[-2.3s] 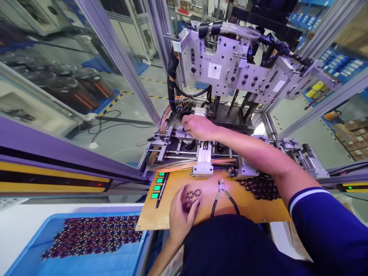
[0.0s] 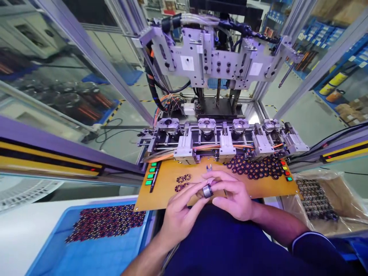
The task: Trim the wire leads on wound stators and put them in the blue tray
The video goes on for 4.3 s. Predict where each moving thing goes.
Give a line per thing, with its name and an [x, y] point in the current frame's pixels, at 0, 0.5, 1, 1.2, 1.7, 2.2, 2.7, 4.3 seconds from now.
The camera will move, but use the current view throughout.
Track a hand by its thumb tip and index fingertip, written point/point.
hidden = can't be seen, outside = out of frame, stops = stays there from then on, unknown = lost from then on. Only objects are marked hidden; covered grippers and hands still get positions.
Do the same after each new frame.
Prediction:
bare metal stator core with black insulator: [207, 191] [200, 184] [214, 118] [210, 116] [205, 119] stops
left hand: [206, 198]/[209, 183] [200, 191]/[202, 180] [178, 185]/[168, 175] [178, 184]/[170, 174] [179, 185]/[170, 175] [178, 184]/[169, 176] [167, 182]/[158, 170] [221, 194]/[222, 181]
right hand: [211, 202]/[207, 195] [201, 187]/[198, 189] [217, 126]/[216, 128] [212, 119]/[209, 122] [208, 122]/[208, 126] [212, 126]/[207, 129] [243, 140]/[235, 126] [225, 196]/[222, 192]

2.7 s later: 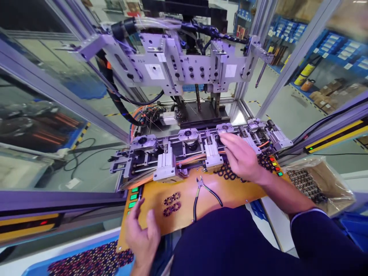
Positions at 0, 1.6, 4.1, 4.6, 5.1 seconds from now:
bare metal stator core with black insulator: hidden [207, 207] [226, 127] stops
bare metal stator core with black insulator: hidden hidden hidden [221, 184] [211, 204]
left hand: [150, 209]/[138, 197] [211, 215]/[211, 199] [158, 209]/[139, 202] [203, 207]/[198, 195] [212, 212]/[211, 199]
right hand: [227, 150]/[215, 138] [215, 218]/[211, 215] [238, 178]/[230, 175] [221, 187]/[220, 189] [215, 207]/[209, 208]

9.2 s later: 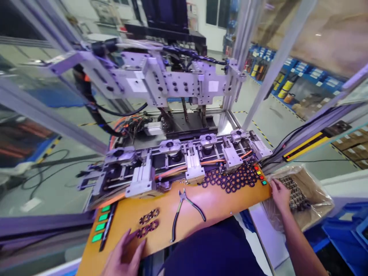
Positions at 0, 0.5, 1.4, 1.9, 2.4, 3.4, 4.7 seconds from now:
stator wound with red wire: [141, 232] [138, 235] hidden hidden outside outside outside
right hand: [271, 178]/[270, 178] [265, 177]/[266, 178] [264, 174]/[264, 178] [263, 175]/[263, 175] outside outside outside

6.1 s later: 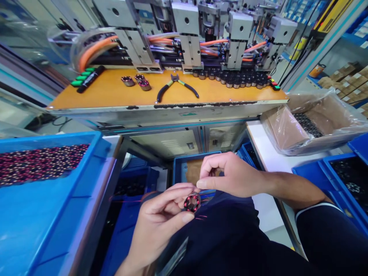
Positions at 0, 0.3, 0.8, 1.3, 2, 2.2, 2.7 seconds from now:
stator wound with red wire: [192, 202] [195, 206] [191, 211] [189, 212] [188, 218] [188, 218] [190, 212]
left hand: [194, 212]/[190, 191] [196, 214]/[194, 198] [195, 228]/[192, 205] [196, 230]/[192, 203] [184, 244]/[194, 210] [183, 243]/[193, 210] [200, 223]/[195, 202]
right hand: [194, 188]/[203, 188] [200, 197]/[201, 202] [199, 205]/[201, 209] [199, 206]/[200, 212] [200, 224]/[198, 210] [200, 221]/[201, 211] [199, 209]/[201, 210]

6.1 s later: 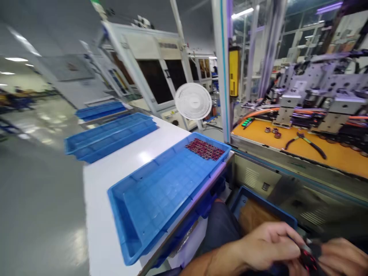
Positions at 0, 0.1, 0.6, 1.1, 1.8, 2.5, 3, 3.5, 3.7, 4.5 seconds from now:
stator wound with red wire: [311, 255] [307, 249] [306, 241] [301, 235] [304, 236] [310, 242] [311, 246] [288, 233] [275, 221] [275, 218]
wire cutters with black and green handles: [302, 142] [302, 142] [302, 142] [302, 142] [302, 142] [302, 142] [302, 142] [302, 142] [303, 144] [326, 258]
left hand: [295, 253]/[301, 250] [298, 255]/[301, 248] [298, 249]/[289, 234] [296, 245]/[292, 231] [292, 247]/[291, 222] [302, 251]/[305, 237] [302, 255]/[313, 251] [284, 245]/[294, 243] [271, 231]/[277, 227] [271, 225]/[275, 217]

